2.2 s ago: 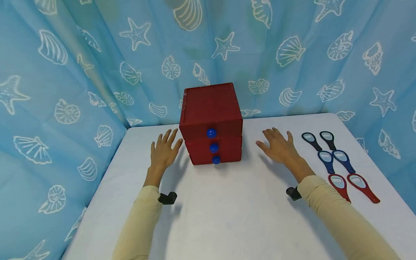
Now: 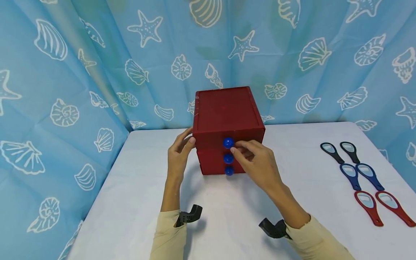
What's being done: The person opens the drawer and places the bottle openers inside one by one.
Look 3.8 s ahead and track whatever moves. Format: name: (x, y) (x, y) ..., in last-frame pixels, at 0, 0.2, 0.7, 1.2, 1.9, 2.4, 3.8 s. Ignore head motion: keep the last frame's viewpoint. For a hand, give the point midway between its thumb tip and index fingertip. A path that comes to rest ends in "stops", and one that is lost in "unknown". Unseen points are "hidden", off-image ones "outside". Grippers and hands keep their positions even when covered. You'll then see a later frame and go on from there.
red top drawer with blue knob: (229, 139) (229, 139) (229, 141) (230, 145) (232, 156) (233, 162) (234, 172)
right hand: (236, 149) (233, 148) (232, 148) (234, 154) (236, 167) (238, 175) (267, 190)

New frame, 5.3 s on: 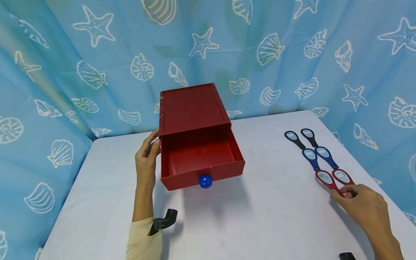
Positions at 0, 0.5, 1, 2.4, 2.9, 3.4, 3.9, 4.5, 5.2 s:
red bottle opener: (329, 183) (323, 173) (307, 162) (242, 146) (224, 145) (216, 163) stops
right hand: (333, 193) (329, 184) (315, 172) (255, 155) (239, 154) (242, 151) (264, 156) (297, 165) (336, 178)

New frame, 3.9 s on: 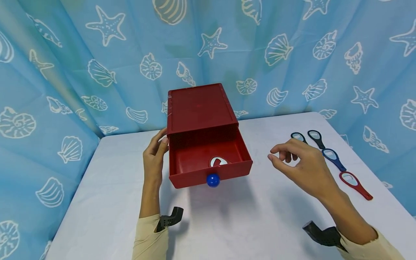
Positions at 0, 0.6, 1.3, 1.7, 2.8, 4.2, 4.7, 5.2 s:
red bottle opener: (356, 185) (356, 185) (356, 185) (367, 181) (355, 173) (306, 154) (293, 149) (272, 142)
right hand: (272, 157) (305, 167) (344, 181) (362, 190) (352, 185) (311, 166) (298, 161) (280, 155)

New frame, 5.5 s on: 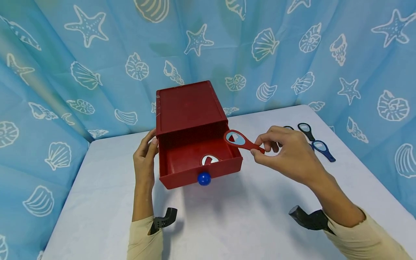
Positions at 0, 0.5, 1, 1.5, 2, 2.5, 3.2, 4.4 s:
red top drawer with blue knob: (202, 167) (202, 167) (202, 167) (202, 167) (202, 167) (200, 161) (199, 156) (197, 150)
red bottle opener: (243, 143) (227, 143) (216, 155) (211, 154) (211, 154) (211, 154) (211, 154) hidden
right hand: (257, 151) (244, 150) (236, 148) (226, 178) (209, 183) (206, 174) (205, 167) (203, 159)

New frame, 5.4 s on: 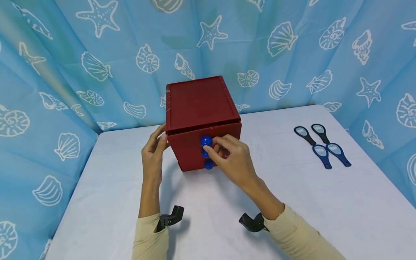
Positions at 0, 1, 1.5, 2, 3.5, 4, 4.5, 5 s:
red middle drawer with blue knob: (205, 154) (205, 154) (206, 151) (207, 157) (213, 175) (214, 180) stops
right hand: (211, 148) (214, 154) (212, 157) (213, 165) (219, 188) (221, 193) (233, 195) (298, 164)

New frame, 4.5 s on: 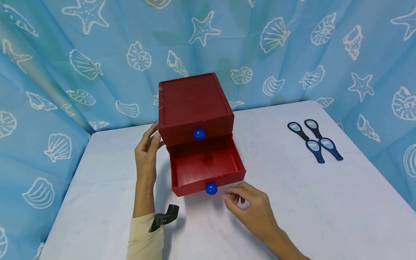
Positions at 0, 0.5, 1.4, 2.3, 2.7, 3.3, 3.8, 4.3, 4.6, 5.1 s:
blue bottle opener: (315, 150) (315, 150) (316, 151) (289, 152) (270, 154) (243, 159) (228, 158) (226, 158) (220, 169) (220, 169)
right hand: (228, 192) (291, 160) (320, 162) (300, 161) (283, 163) (257, 167) (243, 167) (241, 166) (249, 162) (278, 158)

